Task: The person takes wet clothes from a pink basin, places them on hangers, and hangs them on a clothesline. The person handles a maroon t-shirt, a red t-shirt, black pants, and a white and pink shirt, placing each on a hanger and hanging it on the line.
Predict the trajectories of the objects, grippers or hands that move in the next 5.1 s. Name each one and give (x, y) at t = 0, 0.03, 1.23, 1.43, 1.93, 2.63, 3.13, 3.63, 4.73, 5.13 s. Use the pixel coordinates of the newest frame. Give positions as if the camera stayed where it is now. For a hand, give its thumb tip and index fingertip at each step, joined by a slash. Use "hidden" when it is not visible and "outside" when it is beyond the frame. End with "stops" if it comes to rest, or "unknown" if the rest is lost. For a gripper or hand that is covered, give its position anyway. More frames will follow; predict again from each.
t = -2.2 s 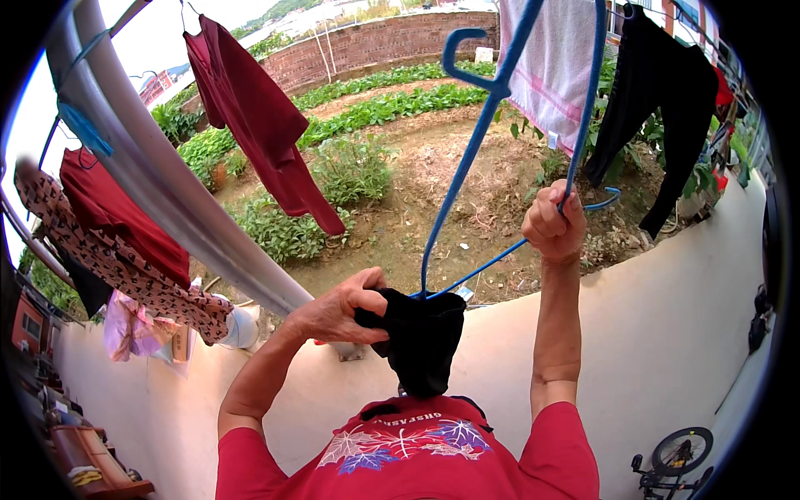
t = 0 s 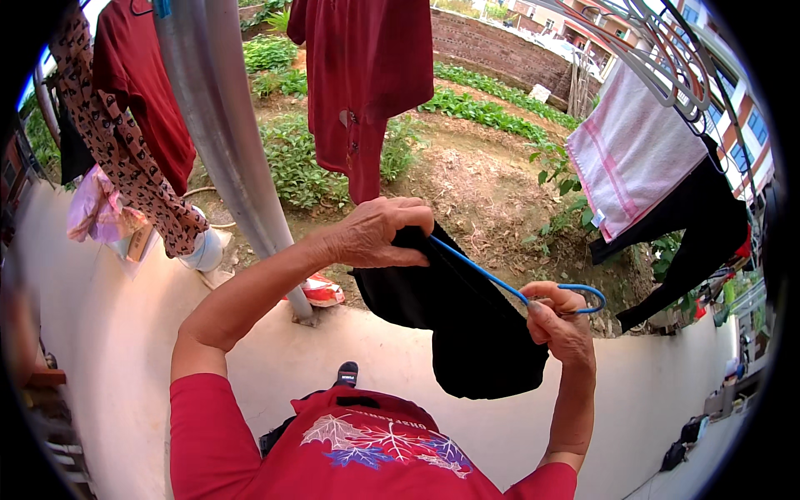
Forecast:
blue hanger: (512, 292) (515, 289) (600, 300) (602, 310) (599, 327) (693, 285) (731, 217) (671, 283) (619, 247) (644, 247)
black shorts: (460, 319) (462, 318) (537, 342) (543, 348) (541, 361) (639, 347) (689, 267) (631, 335) (579, 294) (606, 285)
pale pink towel: (631, 150) (631, 150) (631, 150) (631, 150) (631, 150) (631, 150) (631, 150) (631, 150) (656, 148) (695, 191)
light purple hanger: hidden hidden (688, 94) (688, 94) (688, 94) (688, 94) (688, 94) (688, 94) (716, 107) (738, 156)
left hand: (420, 261)/(417, 234) (423, 259)/(419, 232) (509, 281)/(515, 239) (524, 299)/(524, 280) (526, 314)/(519, 296) (490, 242)/(484, 252) (575, 223)/(573, 219) (637, 307)/(647, 274) (593, 255)/(593, 239) (623, 252)/(622, 238)
right hand: (529, 303)/(520, 295) (537, 300)/(528, 288) (625, 374)/(634, 370) (635, 376)/(641, 372) (629, 380)/(634, 369) (687, 365)/(692, 361) (730, 293)/(734, 289) (680, 349)/(688, 341) (735, 143)/(732, 151) (750, 186)/(746, 191)

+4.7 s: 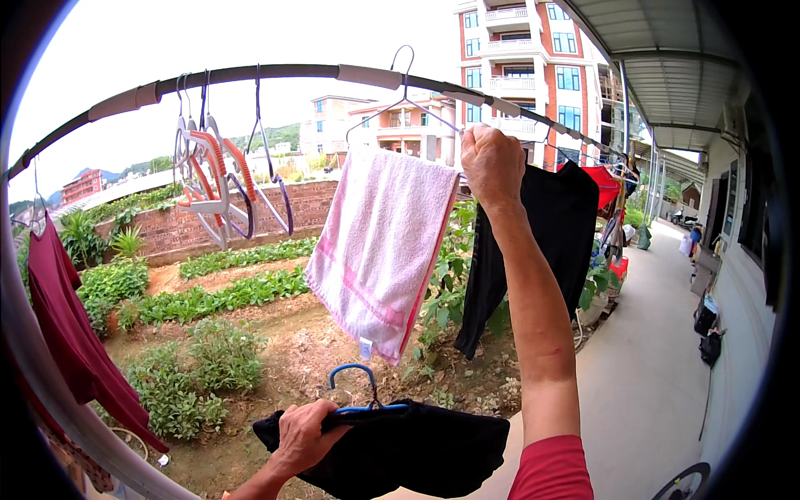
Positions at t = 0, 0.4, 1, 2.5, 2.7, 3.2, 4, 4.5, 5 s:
blue hanger: (372, 406) (432, 368) (458, 331) (427, 89) (399, 112) (404, 118) (404, 118) (404, 118) hidden
black shorts: (400, 450) (438, 418) (455, 386) (425, 198) (409, 219) (414, 227) stops
pale pink towel: (381, 247) (489, 229) (508, 238) (481, 256) stops
light purple hanger: (405, 122) (508, 133) (515, 154) (527, 172) (527, 172) (527, 172) (527, 172) (527, 172) hidden
left hand: (350, 429)/(335, 415) (409, 391)/(395, 379) (437, 350)/(427, 341) (379, 298)/(353, 270) (349, 319)/(336, 303) (356, 375)/(354, 368) outside unknown
right hand: (465, 130)/(472, 145) (550, 145)/(551, 156) (548, 160)/(548, 168) (479, 125)/(474, 111) (447, 141)/(436, 131) (463, 164)/(476, 142) outside unknown

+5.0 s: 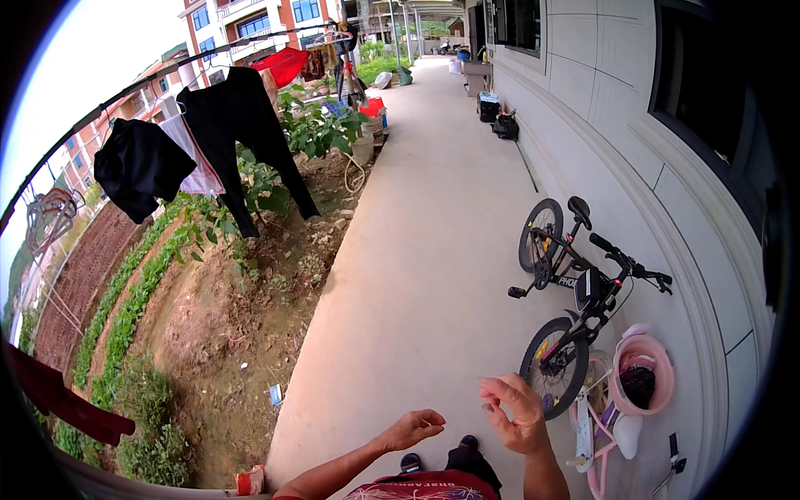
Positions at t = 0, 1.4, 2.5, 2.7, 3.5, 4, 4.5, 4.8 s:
white and pink shirt: hidden (645, 353) (676, 329) (689, 307) (535, 343) (437, 374) (374, 358) (353, 318)
left hand: (441, 428)/(443, 424) (574, 385)/(572, 385) (622, 371)/(618, 370) (635, 355)/(630, 349) (540, 332)/(528, 330) (430, 373)/(418, 363) (365, 350)/(339, 353) (341, 353)/(332, 349)
right hand: (489, 403)/(484, 386) (654, 388)/(653, 390) (680, 340)/(678, 332) (693, 321)/(686, 313) (572, 339)/(548, 308) (448, 326)/(441, 315) (380, 317)/(371, 319) (350, 273)/(338, 265)

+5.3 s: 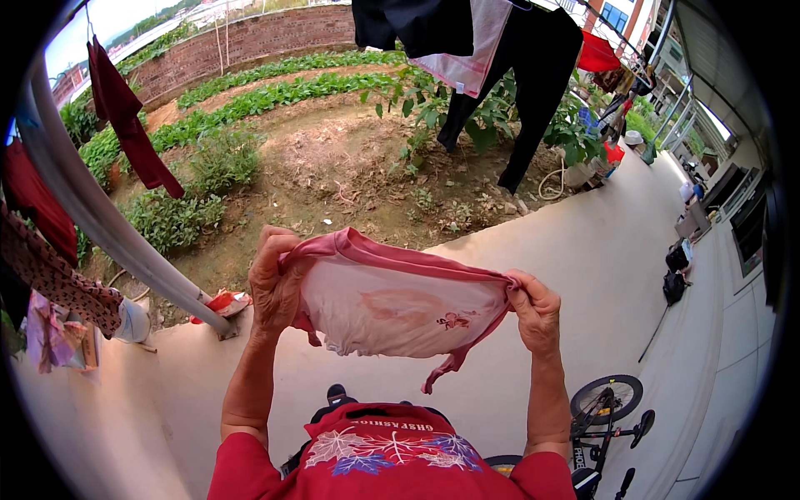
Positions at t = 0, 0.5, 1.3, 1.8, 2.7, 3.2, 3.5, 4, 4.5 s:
white and pink shirt: (398, 300) (316, 237) (327, 305) (354, 297) (269, 338) (266, 316) (278, 314) (354, 297) (356, 288)
left hand: (313, 256)/(304, 251) (260, 242)/(254, 229) (260, 268)/(263, 269) (265, 258)/(269, 261) (217, 293)/(234, 284) (252, 285)/(263, 284) (254, 276)/(267, 267) (336, 296)/(332, 290) (292, 267)/(293, 263)
right hand: (508, 289)/(505, 277) (399, 245)/(402, 235) (408, 279)/(402, 273) (438, 274)/(431, 265) (314, 408)/(307, 400) (276, 313)/(262, 292) (276, 270)/(274, 276) (371, 248)/(360, 247) (426, 234)/(416, 227)

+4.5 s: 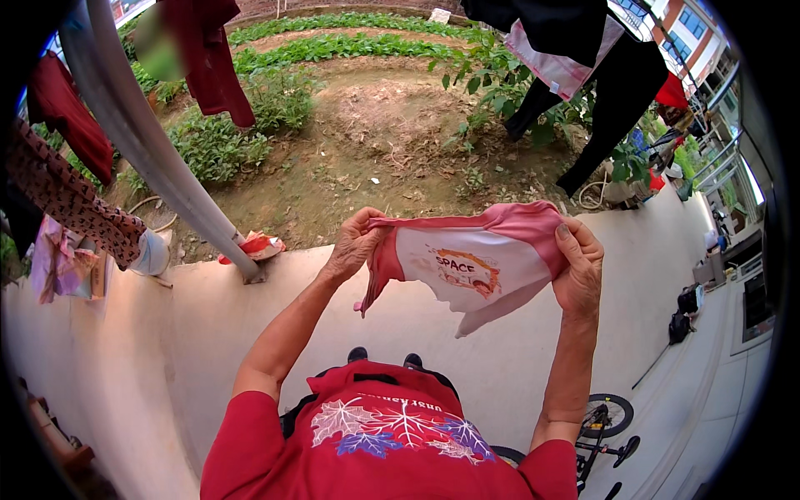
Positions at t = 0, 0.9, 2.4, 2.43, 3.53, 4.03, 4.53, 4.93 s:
white and pink shirt: (462, 262) (398, 303) (330, 264) (328, 267) (313, 258) (409, 229) (411, 227) (393, 279)
left hand: (391, 227)/(390, 223) (339, 265)/(342, 259) (280, 209)/(285, 211) (278, 210)/(282, 212) (269, 210)/(279, 214) (367, 238)/(365, 229) (339, 193)/(341, 190) (335, 244)/(326, 249)
right hand: (563, 229)/(554, 220) (495, 297)/(488, 291) (384, 329)/(374, 320) (379, 334)/(370, 325) (317, 252)/(298, 216) (423, 142)/(405, 145) (507, 186)/(512, 182) (455, 258)/(457, 254)

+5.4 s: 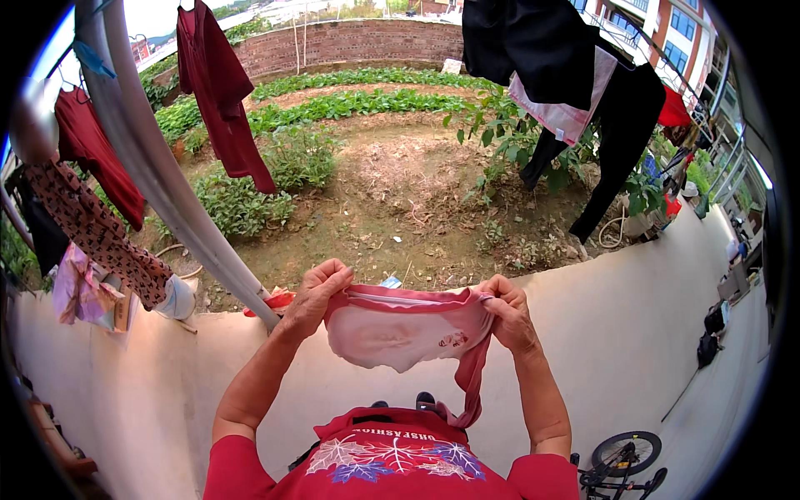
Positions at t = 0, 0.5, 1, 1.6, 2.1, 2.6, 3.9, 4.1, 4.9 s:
white and pink shirt: (406, 327) (402, 307) (389, 339) (360, 328) (372, 286) (408, 247) (312, 268) (297, 278) (207, 292)
left hand: (348, 268)/(345, 279) (359, 284)/(353, 279) (345, 302)/(350, 302) (336, 312)/(335, 309) (320, 268)/(324, 266) (374, 252)/(381, 235) (271, 292)/(285, 277) (258, 279)/(262, 263) (199, 298)/(204, 286)
right hand: (481, 299)/(482, 299) (474, 282)/(471, 281) (425, 322)/(431, 313) (386, 316)/(378, 308) (421, 244)/(414, 237) (448, 196)/(440, 194) (365, 202)/(357, 205) (349, 206)/(342, 211) (209, 227)/(207, 214)

